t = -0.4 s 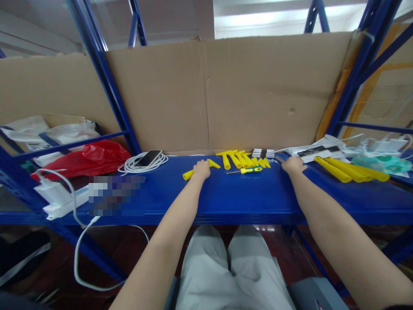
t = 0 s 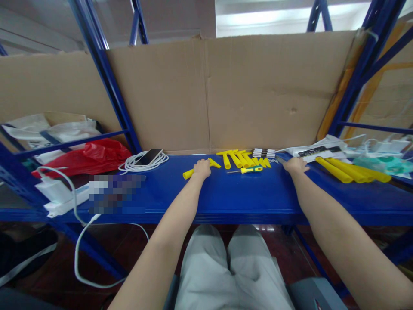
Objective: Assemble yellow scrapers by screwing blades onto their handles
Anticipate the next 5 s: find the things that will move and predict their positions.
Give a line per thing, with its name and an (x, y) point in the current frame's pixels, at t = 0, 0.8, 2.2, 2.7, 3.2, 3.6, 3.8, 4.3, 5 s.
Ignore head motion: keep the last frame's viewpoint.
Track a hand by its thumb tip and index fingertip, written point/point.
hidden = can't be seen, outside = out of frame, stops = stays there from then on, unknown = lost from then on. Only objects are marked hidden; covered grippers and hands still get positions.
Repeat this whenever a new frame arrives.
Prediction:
yellow T-shaped scraper handle: (200, 169) (199, 168) (209, 168) stops
metal scraper blade: (280, 159) (285, 155) (229, 156) (231, 157) stops
left hand: (206, 167)/(209, 163) (206, 166)/(208, 161) (221, 163)/(221, 157) (221, 163)/(223, 158) (223, 163)/(225, 158) (224, 162)/(226, 158) (224, 162)/(225, 158) (223, 162)/(225, 158) (225, 164)/(231, 156)
right hand: (279, 160)/(291, 160) (288, 157)/(286, 157) (236, 159)/(236, 160) (236, 160)/(236, 163) (234, 158)/(237, 162) (235, 157)/(237, 161) (235, 158)/(237, 161) (236, 159)/(238, 162) (235, 161)/(237, 163)

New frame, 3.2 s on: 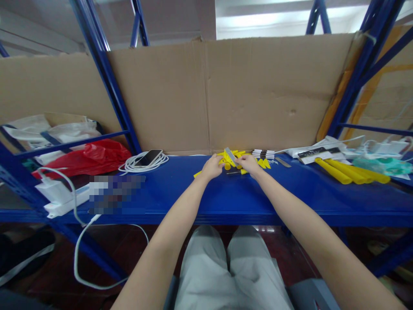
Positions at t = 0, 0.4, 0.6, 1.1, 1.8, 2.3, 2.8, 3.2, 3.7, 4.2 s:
metal scraper blade: (232, 158) (233, 157) (233, 156) (233, 157) (234, 158) (242, 163) (242, 165) (232, 160) stops
left hand: (223, 164)/(224, 159) (223, 163)/(225, 159) (223, 163)/(225, 159) (223, 163)/(224, 159) (225, 165)/(231, 157) (232, 167)/(239, 162) (233, 168)/(240, 162) (223, 165)/(229, 158) stops
right hand: (234, 160)/(237, 163) (235, 158)/(237, 162) (235, 159)/(237, 163) (235, 160)/(237, 163) (234, 162)/(237, 164) (239, 157)/(238, 159) (239, 157)/(239, 160) (260, 160)/(260, 156) (266, 165)/(271, 160) (267, 163)/(265, 163)

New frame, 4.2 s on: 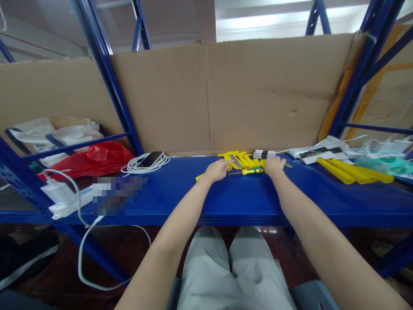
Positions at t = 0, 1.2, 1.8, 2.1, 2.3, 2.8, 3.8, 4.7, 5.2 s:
yellow blade clamp plate: (265, 163) (263, 157) (243, 159) (237, 164) stops
right hand: (268, 163)/(266, 163) (263, 155)/(263, 152) (241, 155)/(245, 157) (235, 160)/(241, 163) (235, 161)/(241, 162) (236, 163)/(242, 162) (269, 158)/(268, 155) (273, 163)/(271, 162) (271, 165)/(272, 162)

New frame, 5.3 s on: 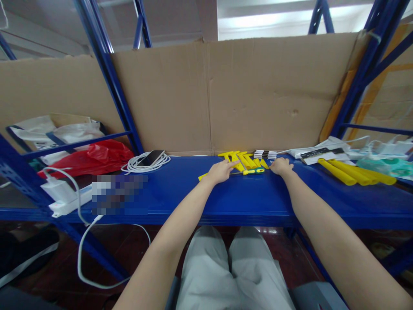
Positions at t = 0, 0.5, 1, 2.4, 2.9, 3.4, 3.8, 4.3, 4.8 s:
metal scraper blade: (241, 161) (245, 168) (248, 170) hidden hidden hidden hidden hidden hidden
yellow blade clamp plate: (238, 164) (241, 169) (244, 170) (239, 164) (237, 164) (234, 157) (222, 149) hidden hidden
left hand: (231, 168)/(237, 162) (234, 172)/(240, 167) (237, 173)/(243, 168) (232, 168)/(237, 162) (229, 169)/(234, 157) (225, 164)/(228, 150) (223, 156)/(223, 144) (231, 167)/(231, 165) (232, 168)/(230, 166)
right hand: (271, 165)/(272, 163) (244, 160)/(243, 162) (242, 161)/(241, 164) (236, 164)/(239, 162) (237, 165)/(239, 163) (264, 156)/(261, 158) (279, 167)/(279, 162) (279, 165)/(277, 163) (273, 167)/(271, 166)

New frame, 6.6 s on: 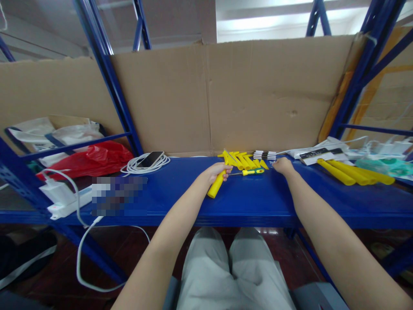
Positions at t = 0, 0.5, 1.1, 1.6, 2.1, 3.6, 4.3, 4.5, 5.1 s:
yellow and green screwdriver: (248, 172) (248, 172) (248, 172) (248, 172) (248, 172) (248, 172) (248, 172) (248, 173) (248, 161)
small metal screw: hidden hidden hidden (254, 157) (238, 161) hidden hidden hidden hidden
left hand: (232, 168)/(231, 166) (232, 168)/(231, 166) (232, 169)/(231, 166) (232, 168)/(231, 166) (235, 168)/(234, 166) (238, 165)/(232, 164) (222, 165)/(220, 162) stops
right hand: (273, 164)/(273, 165) (270, 167)/(271, 165) (271, 168)/(269, 165) (254, 157)/(251, 154) (238, 162)/(241, 160) (237, 157)/(242, 157) (252, 170)/(250, 169) (252, 175)/(248, 171) (250, 165)/(248, 161)

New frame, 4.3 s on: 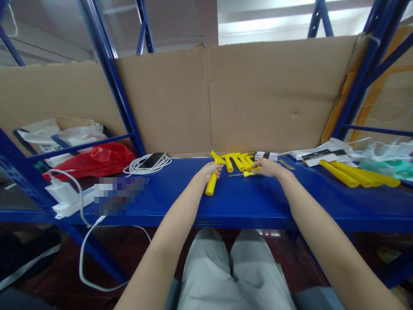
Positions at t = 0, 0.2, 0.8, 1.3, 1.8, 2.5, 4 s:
yellow and green screwdriver: (249, 173) (249, 174) (249, 162) (248, 163) (248, 164) (247, 166) (246, 156)
right hand: (253, 171)/(251, 170) (253, 176)/(250, 172) (251, 166)/(250, 162) (251, 166)/(250, 162) (251, 166)/(250, 163) (250, 168)/(249, 167) (247, 156)/(249, 153)

